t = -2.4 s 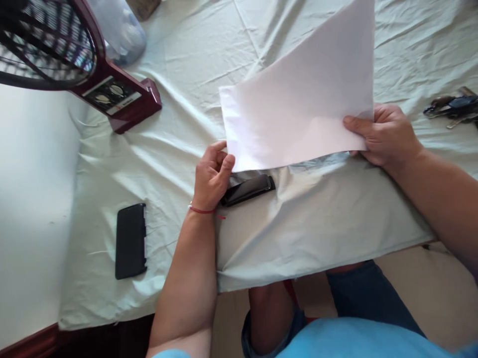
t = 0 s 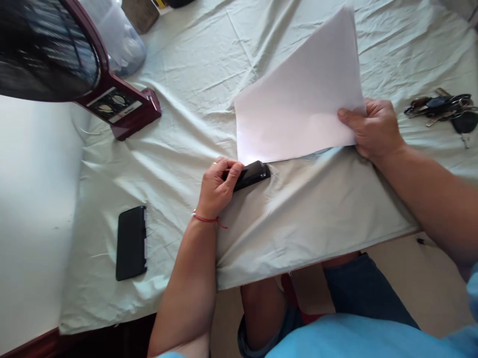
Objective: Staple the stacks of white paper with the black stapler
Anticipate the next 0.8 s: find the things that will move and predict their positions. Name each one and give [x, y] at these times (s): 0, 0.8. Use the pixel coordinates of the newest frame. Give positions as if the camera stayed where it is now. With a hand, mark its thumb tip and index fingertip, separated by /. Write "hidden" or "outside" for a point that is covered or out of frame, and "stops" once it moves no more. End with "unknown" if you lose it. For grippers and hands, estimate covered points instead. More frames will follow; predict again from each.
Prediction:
stack of white paper: [305, 101] [302, 84]
left hand: [244, 162]/[242, 172] [221, 125]/[226, 144]
right hand: [329, 113]/[339, 111] [339, 107]/[346, 98]

